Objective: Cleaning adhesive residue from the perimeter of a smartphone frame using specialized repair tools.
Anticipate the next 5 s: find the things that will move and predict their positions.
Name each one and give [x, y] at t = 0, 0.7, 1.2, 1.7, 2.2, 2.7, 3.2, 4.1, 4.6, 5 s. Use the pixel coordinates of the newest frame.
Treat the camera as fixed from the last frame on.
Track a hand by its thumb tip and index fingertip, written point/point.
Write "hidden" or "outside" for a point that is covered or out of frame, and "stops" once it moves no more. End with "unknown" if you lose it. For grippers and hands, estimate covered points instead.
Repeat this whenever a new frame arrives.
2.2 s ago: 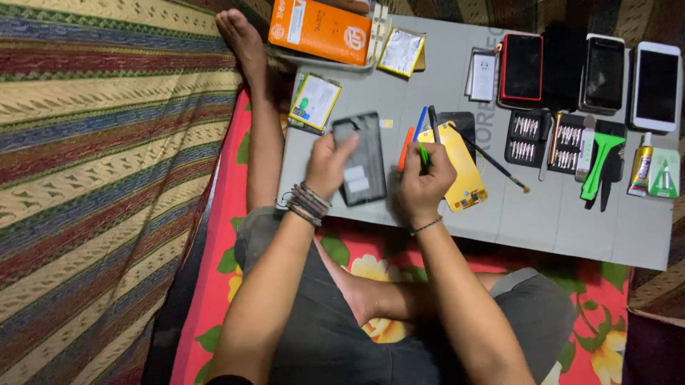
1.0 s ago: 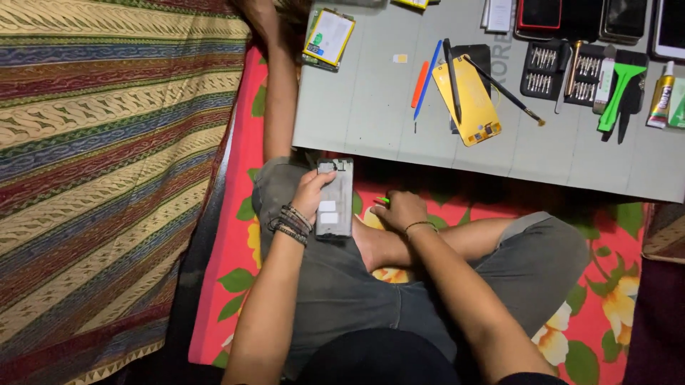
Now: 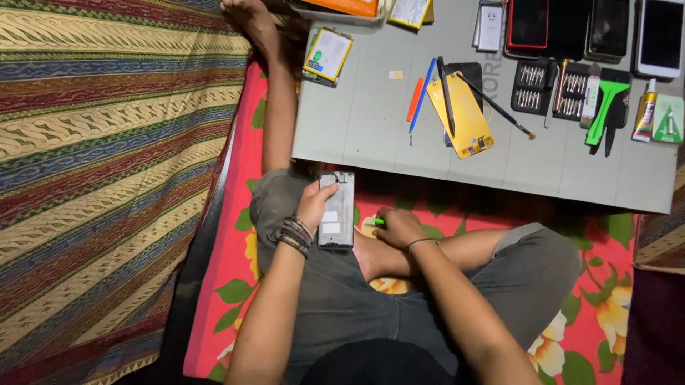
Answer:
gray smartphone frame: [336, 211] [330, 210] [336, 214] [337, 213] [338, 215] [327, 211] [319, 219] [305, 211] [311, 216] [319, 216]
small green pry tool: [381, 221] [386, 215] [365, 227] [388, 207] [372, 214] [385, 218] [386, 34] [374, 87] [349, 211] [372, 197]
left hand: [335, 185]/[337, 186] [326, 182]/[329, 182] [333, 187]/[334, 187] [335, 187]/[337, 187] [336, 187]/[338, 188] [323, 185]/[327, 185] [310, 193]/[312, 194] [297, 185]/[306, 189] [301, 192]/[307, 190] [315, 189]/[315, 188]
right hand: [379, 234]/[382, 223] [384, 219]/[386, 218] [370, 231]/[375, 224] [387, 213]/[395, 216] [375, 220]/[384, 218] [381, 229]/[380, 228] [368, 43]/[370, 51] [351, 86]/[350, 91] [346, 221]/[357, 215] [349, 203]/[363, 212]

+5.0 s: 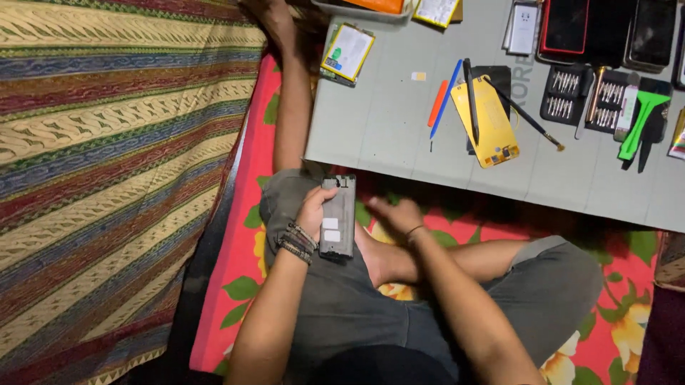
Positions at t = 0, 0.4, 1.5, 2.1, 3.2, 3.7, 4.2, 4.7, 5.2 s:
gray smartphone frame: [337, 217] [336, 217] [338, 217] [340, 216] [329, 216] [364, 111] [368, 107] [374, 113] [378, 107]
small green pry tool: [392, 199] [407, 199] [364, 212] [397, 199] [396, 208] [433, 34] outside [430, 86] [420, 112]
left hand: [335, 189]/[334, 188] [331, 189]/[331, 192] [332, 189]/[332, 192] [336, 188]/[336, 189] [328, 187]/[333, 186] [350, 80]/[366, 83] [347, 85]/[367, 78] [353, 87]/[371, 80] [359, 82]/[376, 76]
right hand: [369, 204]/[381, 214] [397, 202]/[402, 206] [365, 217]/[367, 214] [394, 206]/[404, 214] [392, 215]/[392, 210] [420, 27]/[428, 44] outside [407, 85]/[414, 69] [422, 117]/[412, 101]

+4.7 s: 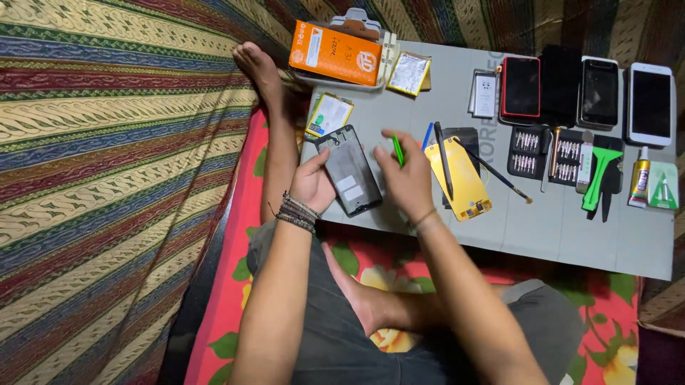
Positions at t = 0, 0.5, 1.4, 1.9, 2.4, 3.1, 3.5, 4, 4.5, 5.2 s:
gray smartphone frame: [349, 171] [352, 169] [341, 182] [351, 183] [361, 184] [365, 185] stops
small green pry tool: [398, 151] [390, 174] [381, 154] [377, 155] [372, 154] stops
left hand: [328, 149]/[345, 141] [332, 148]/[348, 140] [327, 149]/[349, 144] [348, 149]/[347, 137] [358, 141]/[366, 134] stops
right hand: [377, 151]/[382, 135] [392, 179]/[383, 163] [386, 158]/[384, 150] [386, 158]/[382, 153] [384, 161]/[375, 155] [385, 164]/[376, 158] stops

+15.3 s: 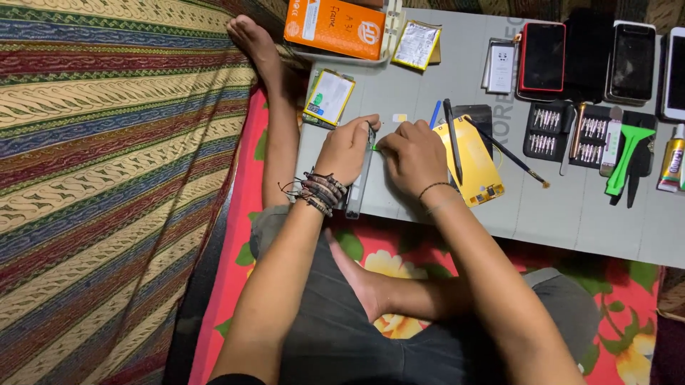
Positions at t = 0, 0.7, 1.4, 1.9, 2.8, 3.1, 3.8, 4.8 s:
small green pry tool: [375, 148] [378, 143] [377, 140] [377, 142] [377, 142] [377, 134] [373, 155] [369, 174]
right hand: [389, 149]/[385, 148] [390, 145]/[385, 145] [389, 142]/[384, 141] [390, 145]/[382, 143] [387, 146]/[382, 143] [388, 141]/[383, 137] [387, 158]/[380, 156] [388, 178]/[378, 175]

